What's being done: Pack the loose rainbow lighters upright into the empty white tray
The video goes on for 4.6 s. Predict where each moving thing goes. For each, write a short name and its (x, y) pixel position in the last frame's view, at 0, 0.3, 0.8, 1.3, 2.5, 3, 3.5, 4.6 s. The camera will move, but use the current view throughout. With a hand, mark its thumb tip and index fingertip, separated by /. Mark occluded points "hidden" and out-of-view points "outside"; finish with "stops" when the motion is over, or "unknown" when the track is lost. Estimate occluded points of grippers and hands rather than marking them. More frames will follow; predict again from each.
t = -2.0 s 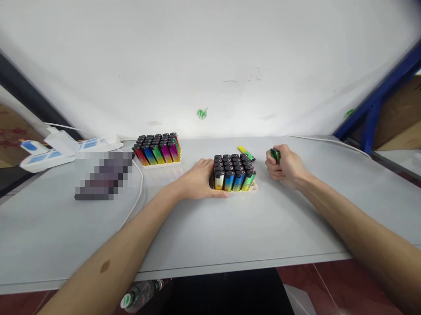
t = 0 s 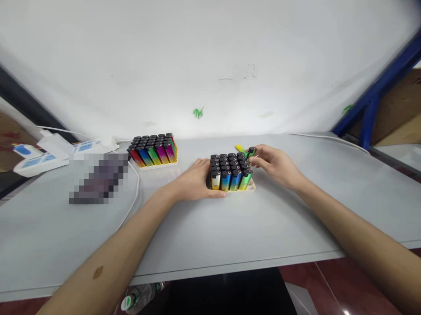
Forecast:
green and yellow lighter: (241, 150) (241, 150) (241, 150) (256, 153) (266, 159) (273, 155) (269, 155) (256, 158)
right hand: (249, 158)/(247, 157) (249, 162)/(248, 165) (255, 161)/(250, 156) (261, 156)/(266, 155) (263, 142)/(261, 159) (267, 144)/(275, 159) (267, 140)/(273, 161) (257, 152)/(264, 163)

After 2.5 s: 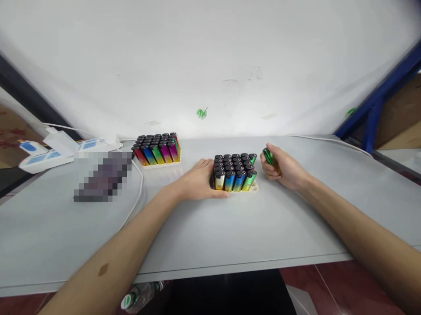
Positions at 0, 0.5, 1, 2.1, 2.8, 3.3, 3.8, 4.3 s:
green and yellow lighter: (271, 160) (278, 156) (274, 156) (260, 158) (256, 161) stops
right hand: (266, 144)/(264, 160) (271, 145)/(279, 161) (271, 142)/(277, 162) (261, 153)/(267, 164) (258, 162)/(259, 160) stops

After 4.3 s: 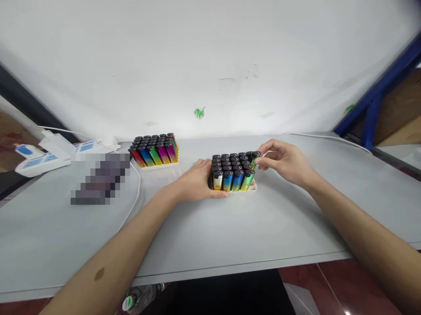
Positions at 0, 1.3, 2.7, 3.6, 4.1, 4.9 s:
left hand: (228, 196)/(226, 166) (208, 170)/(210, 163) (209, 171)/(211, 166) (154, 163)/(149, 170) (108, 161)/(109, 155) (74, 185)/(89, 188)
right hand: (254, 161)/(260, 157) (259, 165)/(261, 158) (259, 165)/(260, 159) (260, 164)/(261, 160) (263, 162)/(263, 161) (264, 163)/(264, 162)

